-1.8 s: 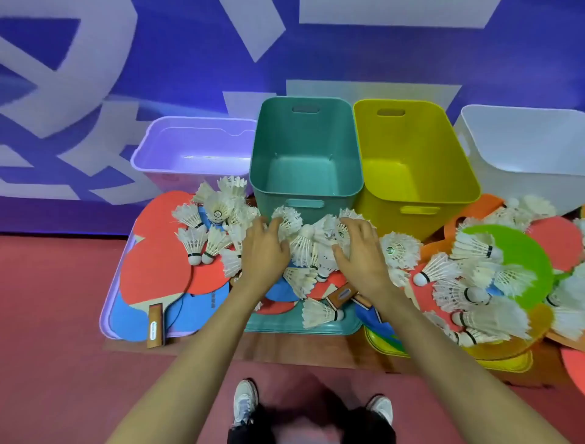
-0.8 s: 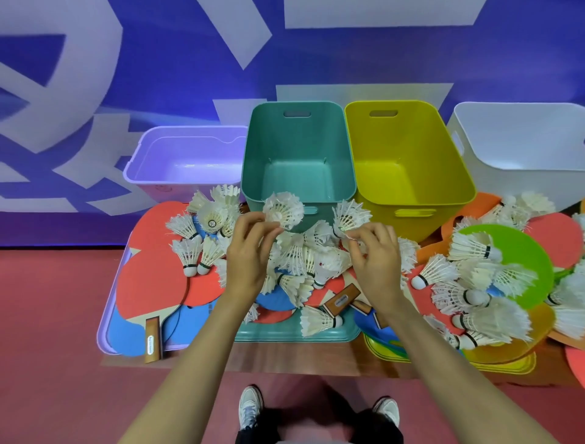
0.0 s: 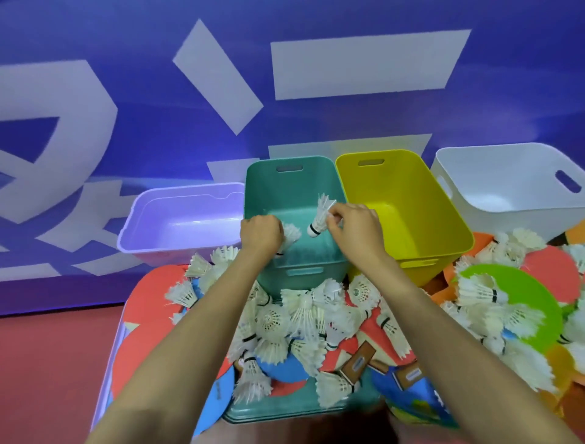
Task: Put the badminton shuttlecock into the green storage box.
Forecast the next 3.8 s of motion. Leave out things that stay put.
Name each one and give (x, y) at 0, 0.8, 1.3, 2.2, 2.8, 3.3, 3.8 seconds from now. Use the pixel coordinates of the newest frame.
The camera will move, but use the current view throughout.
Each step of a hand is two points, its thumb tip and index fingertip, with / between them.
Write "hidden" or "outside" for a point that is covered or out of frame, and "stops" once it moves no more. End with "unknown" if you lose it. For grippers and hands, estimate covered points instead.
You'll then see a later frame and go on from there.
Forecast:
white feather shuttlecock: (288, 236) (322, 256) stops
white feather shuttlecock: (322, 215) (304, 246) stops
white feather shuttlecock: hidden hidden (328, 291) (331, 284) (324, 255) (299, 236) hidden
white plastic shuttlecock: hidden hidden (339, 323) (347, 327) (364, 312) (358, 257) (317, 221)
white feather shuttlecock: hidden hidden hidden hidden (358, 291) (363, 237) (327, 207)
left hand: (277, 232)/(276, 231) (295, 272)/(296, 263) (326, 295)/(316, 292) (314, 278)/(311, 281) (306, 256)/(306, 258) (285, 232)/(276, 234) (326, 233)/(312, 216)
right hand: (333, 214)/(332, 217) (324, 230)/(323, 222) (352, 296)/(355, 287) (359, 303)/(360, 305) (383, 285)/(379, 288) (389, 241)/(385, 241) (348, 204)/(344, 209)

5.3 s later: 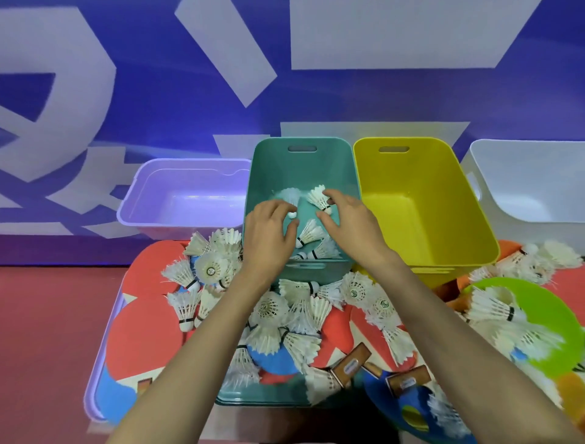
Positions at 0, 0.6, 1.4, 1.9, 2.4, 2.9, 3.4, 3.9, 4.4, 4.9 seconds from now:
white feather shuttlecock: (319, 198) (308, 214) stops
white feather shuttlecock: (269, 309) (270, 312) (285, 265) (298, 224) (282, 247) (282, 247) (282, 247) (282, 247) (282, 247) hidden
white feather shuttlecock: (301, 317) (301, 318) (324, 299) (327, 239) hidden hidden hidden hidden hidden hidden
white feather shuttlecock: (210, 267) (210, 267) (210, 267) (210, 267) (210, 267) (210, 267) (209, 263) (201, 275) (254, 233) (289, 246)
white feather shuttlecock: hidden hidden hidden hidden hidden (226, 311) (232, 313) (238, 294) (303, 240) (325, 233)
left hand: (293, 218)/(292, 209) (283, 335)/(272, 305) (262, 261)/(271, 258) (278, 228)/(278, 223) (249, 237)/(250, 223) (205, 268)/(202, 250) (195, 257)/(198, 258) (186, 269)/(186, 271) (237, 228)/(239, 230) (276, 236)/(276, 231)
right hand: (320, 211)/(325, 192) (305, 326)/(304, 296) (350, 290)/(344, 288) (349, 223)/(345, 224) (314, 217)/(312, 209) (230, 263)/(226, 250) (232, 304)/(230, 291) (249, 307)/(251, 306) (310, 260)/(310, 259) (327, 243)/(326, 241)

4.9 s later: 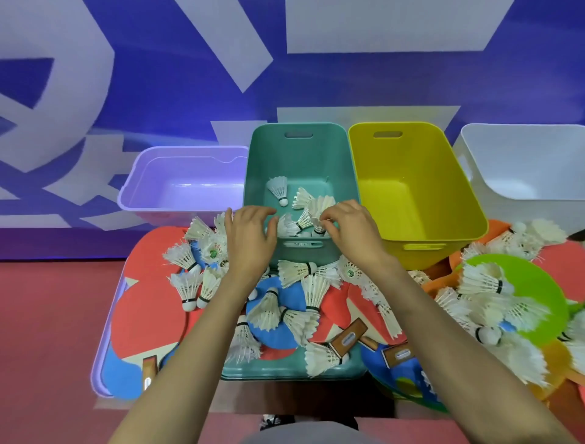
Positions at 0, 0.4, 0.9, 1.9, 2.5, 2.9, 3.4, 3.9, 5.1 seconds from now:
white feather shuttlecock: (322, 211) (318, 227) (318, 227) hidden hidden hidden hidden hidden hidden
white feather shuttlecock: (265, 310) (266, 309) (267, 308) (292, 197) (281, 186) (282, 183) (279, 190) stops
white feather shuttlecock: (300, 324) (300, 324) (298, 323) (324, 205) (307, 191) (303, 193) (323, 190) stops
white feather shuttlecock: (378, 282) (378, 282) (378, 282) (378, 282) (378, 282) (378, 281) (378, 280) (377, 279) (383, 237)
white feather shuttlecock: (393, 316) (393, 316) (393, 316) (393, 316) (393, 316) (393, 316) (393, 316) (392, 316) (426, 250)
left hand: (275, 213)/(274, 210) (286, 278)/(277, 264) (261, 301)/(267, 292) (275, 187)/(274, 185) (278, 185)/(274, 172) (289, 189)/(283, 172) (343, 230)/(344, 221) (370, 275)/(364, 260) (363, 225)/(359, 231)
right hand: (324, 220)/(323, 219) (315, 223)/(314, 216) (307, 327)/(295, 308) (339, 185)/(336, 182) (332, 169)/(326, 169) (309, 179)/(310, 165) (375, 241)/(377, 224) (393, 291)/(397, 268) (425, 266)/(445, 244)

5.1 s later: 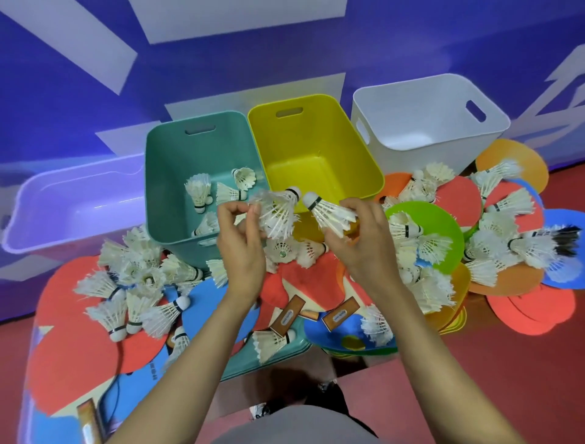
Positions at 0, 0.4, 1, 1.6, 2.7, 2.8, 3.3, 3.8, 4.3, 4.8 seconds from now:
white feather shuttlecock: (278, 211) (204, 184) (207, 191) hidden (200, 198) (200, 198) hidden hidden hidden hidden
white feather shuttlecock: (329, 213) (248, 170) (215, 167) (225, 168) stops
white feather shuttlecock: (165, 317) (165, 317) (165, 317) hidden (170, 306) (170, 303) (161, 233) (192, 190) (205, 191) (206, 195)
white feather shuttlecock: (248, 286) (248, 286) (248, 286) (248, 286) (245, 285) (244, 289) (228, 249) (233, 165) (217, 166) (224, 179)
left hand: (255, 205)/(252, 211) (181, 181)/(183, 184) (189, 194)/(193, 195) (193, 190)/(195, 178) (173, 324)/(164, 309) (175, 316)/(165, 304) (170, 229)/(160, 216) (196, 196)/(193, 191) (190, 199)/(192, 187) (190, 198)/(189, 182)
right hand: (325, 228)/(339, 204) (245, 178)/(258, 156) (209, 165)/(216, 143) (213, 175)/(217, 156) (241, 285)/(240, 262) (240, 280)/(239, 266) (233, 266)/(236, 268) (234, 180)/(236, 181) (221, 164)/(218, 162) (216, 190)/(213, 174)

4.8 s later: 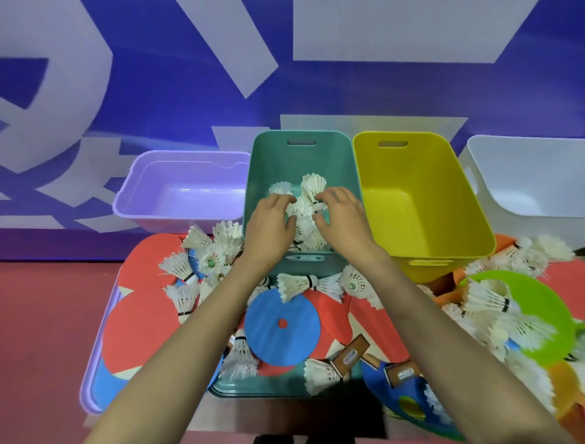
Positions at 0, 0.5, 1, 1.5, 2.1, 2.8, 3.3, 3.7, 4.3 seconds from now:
white feather shuttlecock: (319, 199) (328, 217) (328, 217) (328, 217) hidden hidden hidden hidden hidden
white feather shuttlecock: (239, 358) (240, 354) (241, 349) (243, 300) (285, 208) (284, 199) (273, 210) stops
white feather shuttlecock: (295, 286) (295, 286) (290, 288) (284, 284) (331, 204) (316, 200) (333, 209) stops
white feather shuttlecock: (356, 281) (356, 281) (356, 281) (356, 281) (356, 281) (356, 281) (356, 281) (356, 281) (369, 276)
left hand: (292, 214)/(293, 197) (270, 331)/(256, 310) (250, 355)/(232, 338) (251, 303)/(239, 287) (291, 213)/(272, 202) (282, 210)/(277, 186) (308, 223)/(310, 204) (343, 300)/(351, 281) (362, 290)/(360, 292)
right hand: (316, 212)/(317, 195) (303, 315)/(295, 286) (299, 302)/(287, 288) (300, 300)/(298, 300) (344, 224)/(343, 222) (330, 208)/(323, 185) (340, 223)/(339, 196) (387, 299)/(387, 279) (398, 309)/(391, 302)

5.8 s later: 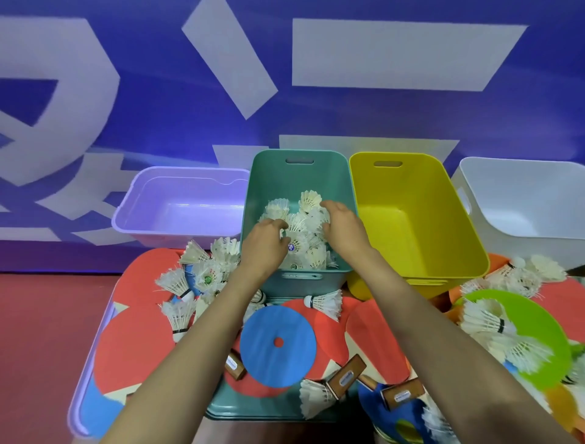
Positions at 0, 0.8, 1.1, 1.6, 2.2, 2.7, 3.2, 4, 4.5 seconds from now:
white feather shuttlecock: (316, 220) (335, 229) stops
white feather shuttlecock: hidden (223, 254) (223, 254) (223, 254) (209, 264) (228, 265) (204, 267) (293, 225) (267, 226)
white feather shuttlecock: hidden hidden (213, 296) (221, 292) (232, 288) (234, 289) (229, 288) (310, 204) hidden
left hand: (286, 233)/(286, 222) (204, 276)/(202, 260) (201, 284)/(206, 270) (184, 276)/(191, 265) (209, 277)/(199, 269) (223, 283)/(216, 270) (194, 249)/(194, 253) (279, 222)/(276, 208) (245, 229)/(244, 214)
right hand: (330, 223)/(323, 202) (235, 262)/(230, 245) (223, 289)/(219, 275) (224, 294)/(224, 284) (245, 290)/(247, 280) (243, 296)/(247, 282) (240, 289)/(238, 279) (326, 206)/(324, 200) (280, 216)/(278, 203)

